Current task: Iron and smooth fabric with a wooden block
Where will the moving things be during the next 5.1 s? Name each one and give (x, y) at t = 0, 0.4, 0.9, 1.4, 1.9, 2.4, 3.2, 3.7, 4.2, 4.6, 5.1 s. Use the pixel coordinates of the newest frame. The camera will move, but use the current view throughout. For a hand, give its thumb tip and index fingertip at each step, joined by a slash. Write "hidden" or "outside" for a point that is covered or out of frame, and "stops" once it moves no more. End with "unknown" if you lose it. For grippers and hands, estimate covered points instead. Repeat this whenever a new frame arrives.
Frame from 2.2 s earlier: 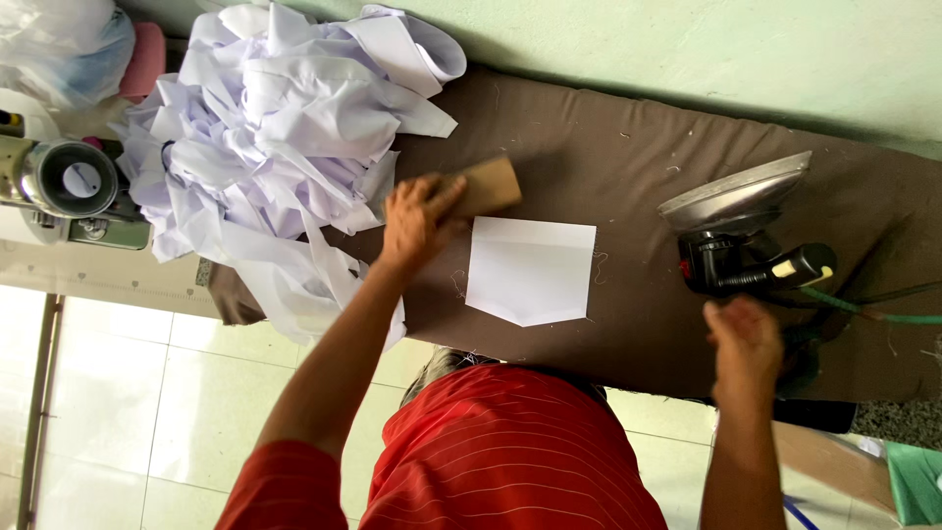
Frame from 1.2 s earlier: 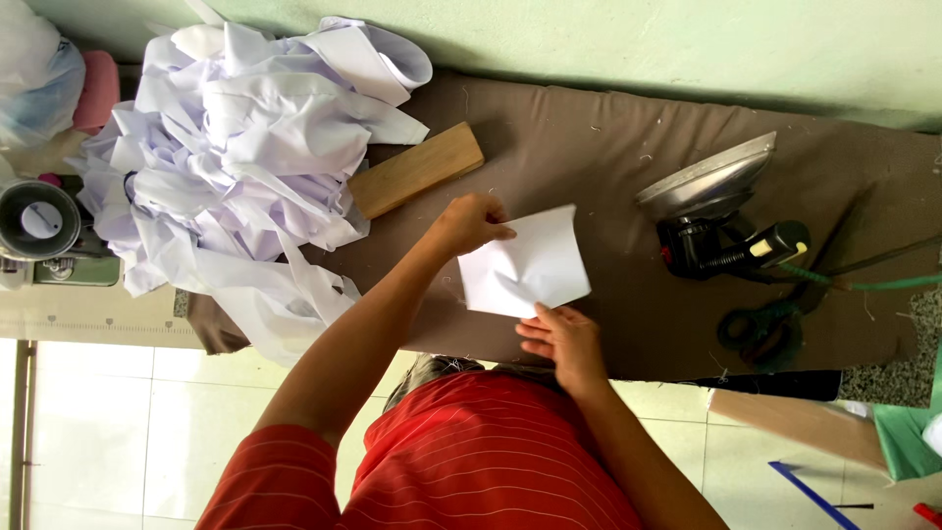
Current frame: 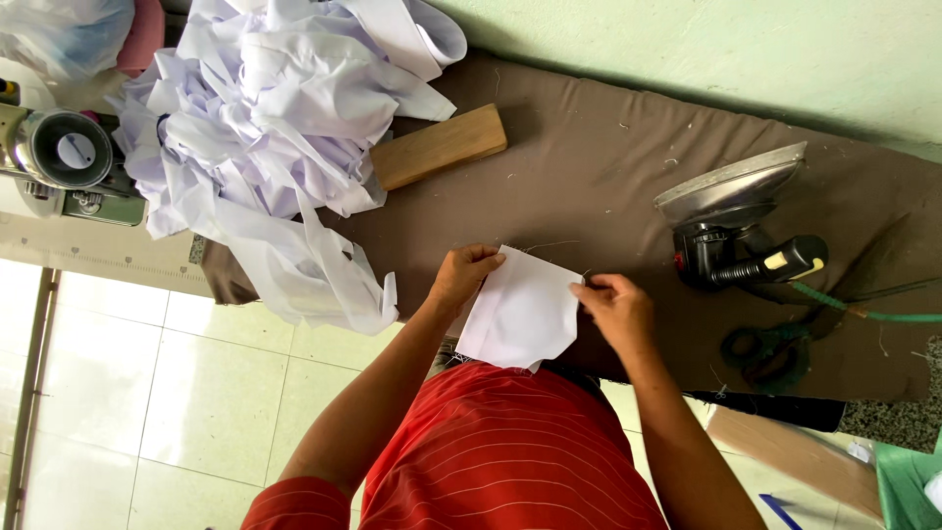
white fabric pocket piece: (521, 309) (522, 307) (511, 308) (509, 309) (509, 318) (514, 311) (516, 301) (520, 265) (519, 257) (518, 253) (525, 256)
left hand: (502, 259)/(503, 256) (509, 262)/(505, 254) (503, 272)/(495, 242) (500, 275)/(492, 241) (510, 290)/(511, 255) (511, 277)/(510, 268) (493, 265)/(489, 257) (477, 255)/(471, 246) (469, 251)/(466, 244) (471, 249)/(467, 241) (477, 247)/(472, 234)
right hand: (574, 290)/(595, 281) (586, 284)/(599, 268) (521, 272)/(525, 239) (505, 277)/(513, 260) (510, 283)/(513, 274) (529, 275)/(536, 246) (576, 281)/(582, 274) (574, 286)/(575, 267) (572, 273)/(573, 254) (577, 264)/(575, 251) (586, 260)/(587, 256)

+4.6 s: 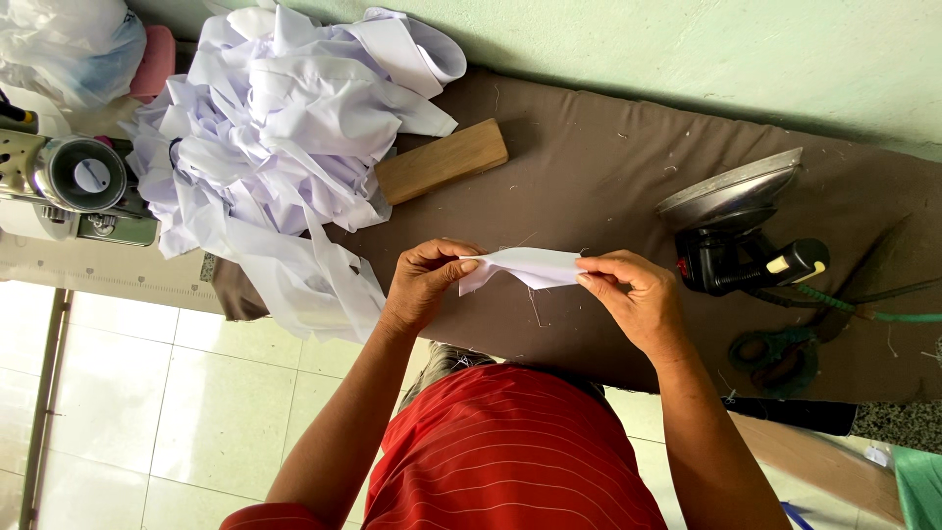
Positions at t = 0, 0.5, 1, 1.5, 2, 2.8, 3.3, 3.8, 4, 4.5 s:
white fabric pocket piece: (523, 266) (530, 269) (534, 270) (495, 289) (507, 311) (500, 303) stops
left hand: (476, 263)/(473, 255) (482, 260)/(476, 248) (483, 251)/(478, 241) (462, 265)/(462, 258) (509, 247)/(511, 241) (506, 288)/(518, 262) (541, 292)/(518, 251) (548, 297)/(519, 251) (547, 295)/(519, 252) (551, 301)/(516, 252)
right hand: (581, 275)/(579, 262) (590, 271)/(591, 267) (597, 281)/(599, 275) (558, 324)/(558, 323) (559, 318)/(563, 318) (560, 317)/(563, 317) (559, 316)/(562, 317) (558, 334)/(555, 305) (541, 359)/(545, 315) (575, 339)/(584, 306)

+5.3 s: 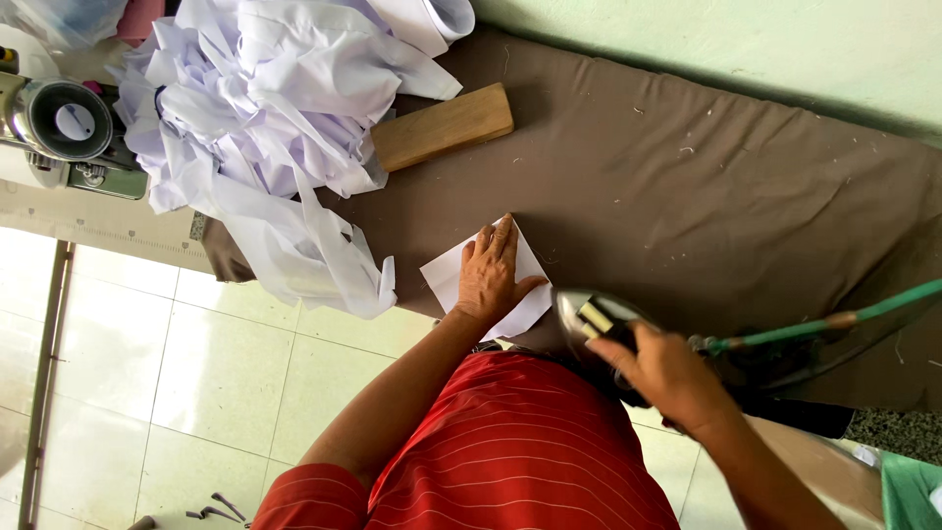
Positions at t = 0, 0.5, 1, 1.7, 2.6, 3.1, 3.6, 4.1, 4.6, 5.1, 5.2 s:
wooden block: (442, 127) (442, 127) (442, 127) (442, 127) (448, 130) (445, 145) (471, 185) (504, 217) (528, 256) (485, 200) (478, 194)
steam iron with black handle: (626, 350) (599, 329) (573, 298) (541, 250) (544, 252) (545, 262) (587, 307) (629, 342) (651, 355) (606, 339) (601, 335)
left hand: (544, 283)/(513, 228) (507, 251)/(513, 227) (496, 228)/(505, 222) (499, 271)/(475, 229) (462, 156)/(457, 103) (459, 172)/(469, 122) (469, 207)/(502, 192) (491, 245)/(537, 227) (516, 285)/(560, 267) (470, 224)/(516, 204) (467, 218)/(510, 198)
right hand: (597, 349)/(631, 353) (559, 320)/(594, 319) (536, 260)/(574, 267) (500, 216)/(539, 226) (500, 210)/(537, 224) (504, 223)/(540, 236) (553, 277)/(586, 284) (596, 324)/(629, 327) (619, 321)/(646, 348) (574, 326)/(606, 325) (567, 325)/(599, 321)

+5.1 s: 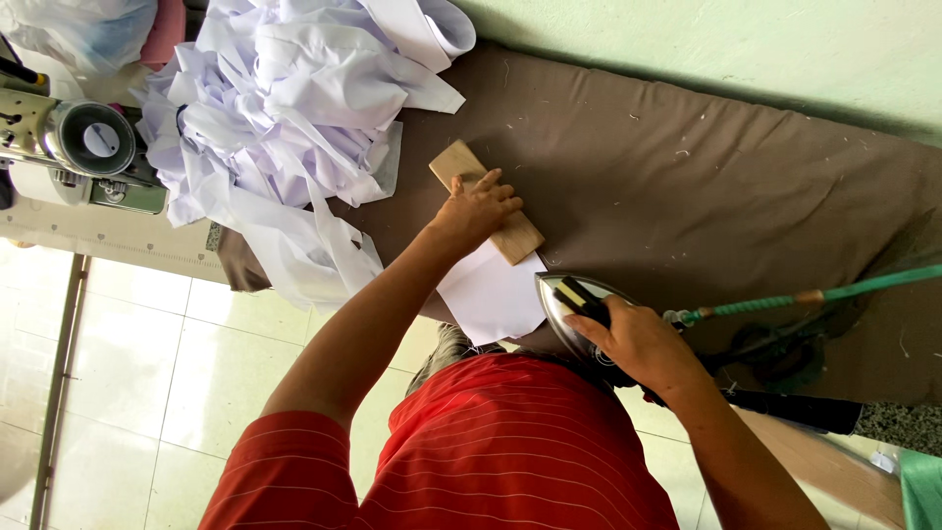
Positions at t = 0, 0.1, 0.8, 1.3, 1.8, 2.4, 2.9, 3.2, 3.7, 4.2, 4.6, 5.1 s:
wooden block: (486, 202) (479, 196) (445, 164) (460, 177) (506, 218) (543, 263) (555, 287) (549, 279) (524, 256) (515, 250) (518, 263) (554, 294)
steam iron with black handle: (606, 330) (602, 326) (561, 267) (575, 294) (621, 332) (701, 251) (721, 228) stops
left hand: (472, 225)/(516, 205) (469, 219)/(510, 199) (444, 187)/(475, 156) (461, 200)/(490, 177) (495, 243)/(539, 227) (540, 291)/(579, 264) (553, 314)/(594, 285) (488, 281)/(490, 234) (493, 287)/(466, 239) (493, 286)/(466, 238) (482, 276)/(464, 234) (506, 269)/(507, 220)
right hand: (575, 317)/(606, 318) (567, 316)/(600, 315) (518, 237)/(555, 246) (537, 266)/(571, 276) (584, 317)/(620, 316) (697, 254)/(710, 262) (688, 302)/(714, 303) (525, 287)/(530, 253) (504, 258)/(502, 224) (493, 251)/(494, 216) (491, 266)/(492, 231) (528, 299)/(528, 264)

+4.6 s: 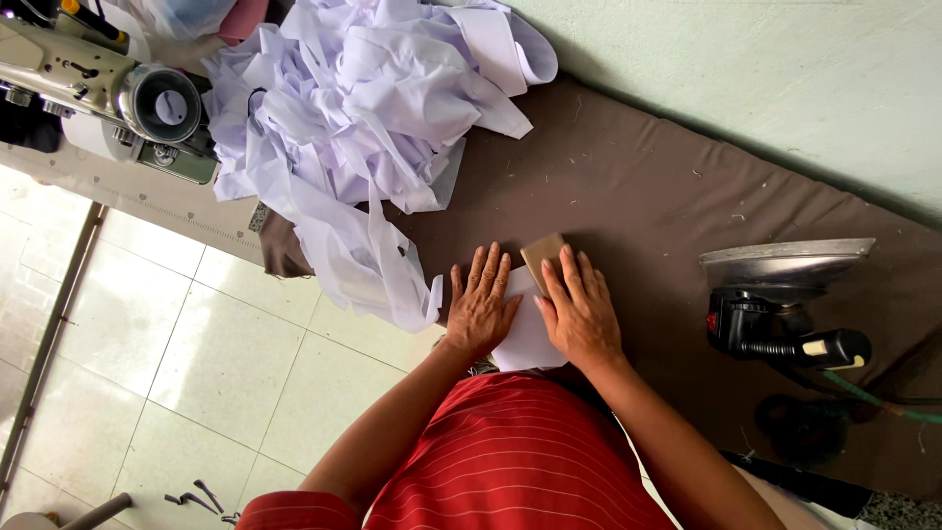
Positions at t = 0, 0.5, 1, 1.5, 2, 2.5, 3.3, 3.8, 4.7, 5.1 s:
wooden block: (567, 299) (597, 336) (608, 349) (583, 305) (634, 277) (641, 241) (640, 183) stops
white fabric pocket piece: (520, 318) (529, 318) (529, 322) (525, 319) (535, 321) (573, 217) (555, 318) (567, 317) (573, 326) (571, 325)
left hand: (520, 300)/(508, 256) (546, 299)/(557, 252) (543, 295)/(563, 253) (546, 235)/(554, 224) (555, 262)/(561, 263) (539, 198)/(528, 195) (540, 348)/(538, 355) (544, 275)/(540, 270) (611, 321)/(612, 297) (608, 312)/(606, 301)
right hand: (536, 296)/(544, 262) (567, 334)/(573, 300) (570, 348)/(578, 314) (549, 308)/(553, 276) (593, 268)/(622, 234) (628, 308)/(619, 310) (600, 295)/(602, 299) (620, 305)/(640, 285) (616, 319)/(626, 297) (612, 313)/(620, 295)

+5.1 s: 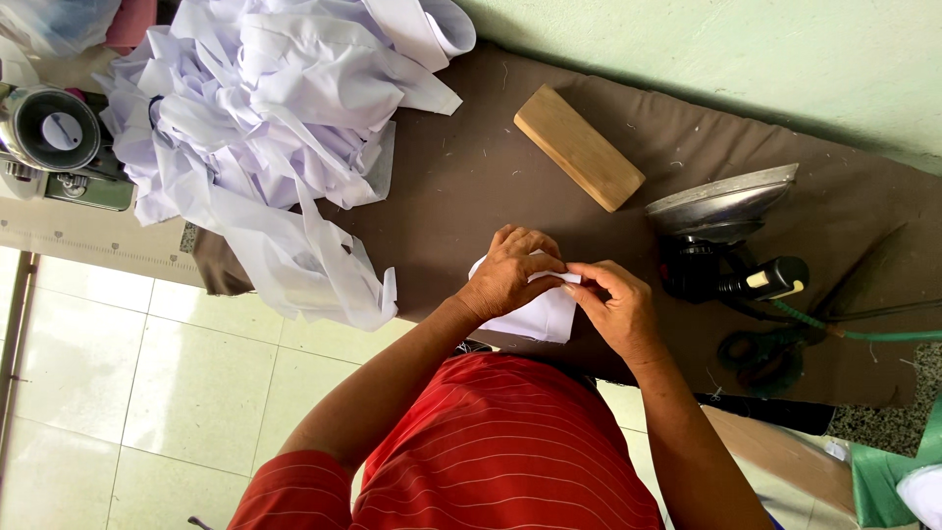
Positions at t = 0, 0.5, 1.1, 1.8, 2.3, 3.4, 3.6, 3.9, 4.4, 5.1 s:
white fabric pocket piece: (527, 302) (528, 303) (527, 300) (549, 278) (551, 271) (563, 273) (571, 277) (563, 278) (570, 280) (543, 273)
left hand: (564, 282)/(560, 271) (563, 287)/(559, 279) (519, 265)/(522, 247) (519, 264)/(513, 245) (522, 263)/(517, 245) (516, 261)/(522, 252) (522, 259)/(524, 251) (525, 265)/(523, 247) (518, 262)/(518, 249) (506, 258)/(502, 249)
right hand: (566, 283)/(570, 264) (567, 287)/(569, 273) (567, 297)/(564, 289) (605, 288)/(604, 280) (607, 286)/(609, 275) (619, 278)/(618, 270) (620, 280)/(621, 269) (624, 281)/(624, 270) (619, 283)/(621, 273) (604, 294)/(607, 285)

